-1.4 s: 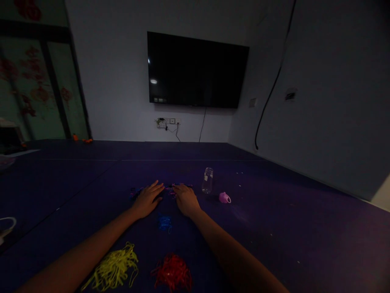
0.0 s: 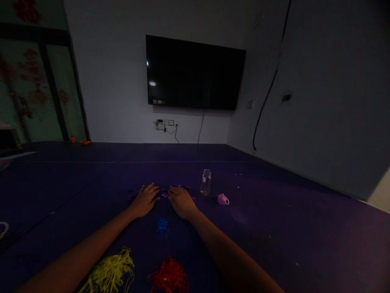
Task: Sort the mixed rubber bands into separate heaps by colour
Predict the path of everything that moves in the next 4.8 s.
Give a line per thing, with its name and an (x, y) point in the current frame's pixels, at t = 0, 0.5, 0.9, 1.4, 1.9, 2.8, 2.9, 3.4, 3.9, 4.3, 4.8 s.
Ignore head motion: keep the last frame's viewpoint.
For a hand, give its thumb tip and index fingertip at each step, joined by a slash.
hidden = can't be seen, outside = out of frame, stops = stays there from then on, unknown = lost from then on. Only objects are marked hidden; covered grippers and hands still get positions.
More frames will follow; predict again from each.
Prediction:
left hand: (160, 199)/(162, 193) (162, 200)/(165, 192) (164, 199)/(168, 189) (160, 195)/(164, 193) (160, 194)/(164, 194) (159, 220)/(163, 213) (158, 213)/(162, 210) (152, 203)/(157, 202) (154, 206)/(160, 206) stops
right hand: (169, 198)/(166, 195) (167, 199)/(164, 213) (171, 192)/(167, 205) (186, 186)/(183, 194) (175, 218)/(177, 216) (186, 194)/(183, 194) (187, 196)/(182, 195) (184, 199)/(178, 199) (183, 200)/(175, 200) (181, 199)/(172, 197) (182, 197)/(175, 199)

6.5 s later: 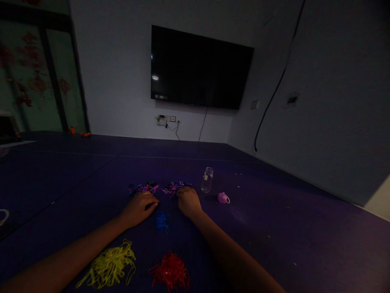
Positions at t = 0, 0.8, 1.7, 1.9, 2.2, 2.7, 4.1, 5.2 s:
right hand: (181, 198)/(176, 197) (173, 204)/(164, 209) (182, 194)/(174, 189) (179, 194)/(174, 185) (181, 193)/(175, 186) (179, 195)/(173, 191) (178, 194)/(171, 190) (170, 203)/(160, 197)

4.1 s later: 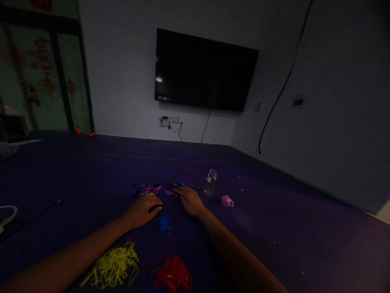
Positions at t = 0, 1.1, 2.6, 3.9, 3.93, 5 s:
right hand: (181, 195)/(174, 192) (173, 205)/(163, 198) (185, 195)/(177, 190) (188, 192)/(182, 189) (189, 192)/(183, 188) (188, 194)/(183, 193)

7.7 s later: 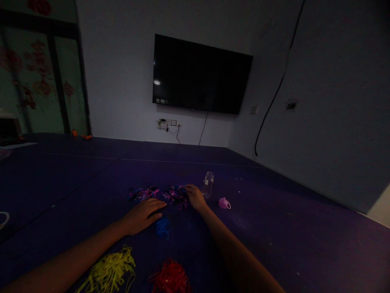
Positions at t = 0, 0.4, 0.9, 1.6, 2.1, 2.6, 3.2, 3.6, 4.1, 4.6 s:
right hand: (188, 193)/(180, 190) (187, 196)/(180, 195) (187, 193)/(179, 190) (170, 208)/(164, 217) (178, 216)/(181, 220) (179, 194)/(173, 192) (173, 192)/(172, 189) (176, 189)/(175, 187) (177, 186)/(174, 189) (175, 188)/(172, 193)

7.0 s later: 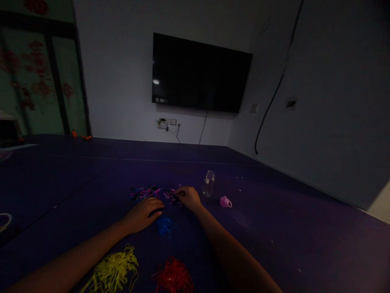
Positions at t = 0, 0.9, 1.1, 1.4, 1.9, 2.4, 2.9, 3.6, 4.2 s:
blue rubber band: (174, 195) (165, 218) (164, 200) (166, 199) (167, 218) hidden hidden hidden hidden
left hand: (162, 213)/(166, 209) (148, 200)/(153, 200) (153, 202)/(158, 199) (155, 205)/(158, 198) (155, 204)/(157, 199) (155, 203)/(158, 200) (154, 202)/(156, 198) (152, 201)/(160, 196) (155, 211)/(166, 212)
right hand: (178, 196)/(174, 195) (166, 221)/(163, 217) (164, 203)/(167, 206) (166, 201)/(167, 204) (171, 218)/(166, 218) (180, 213)/(169, 210) (178, 208)/(172, 200) (178, 208)/(171, 201) (184, 207)/(178, 201)

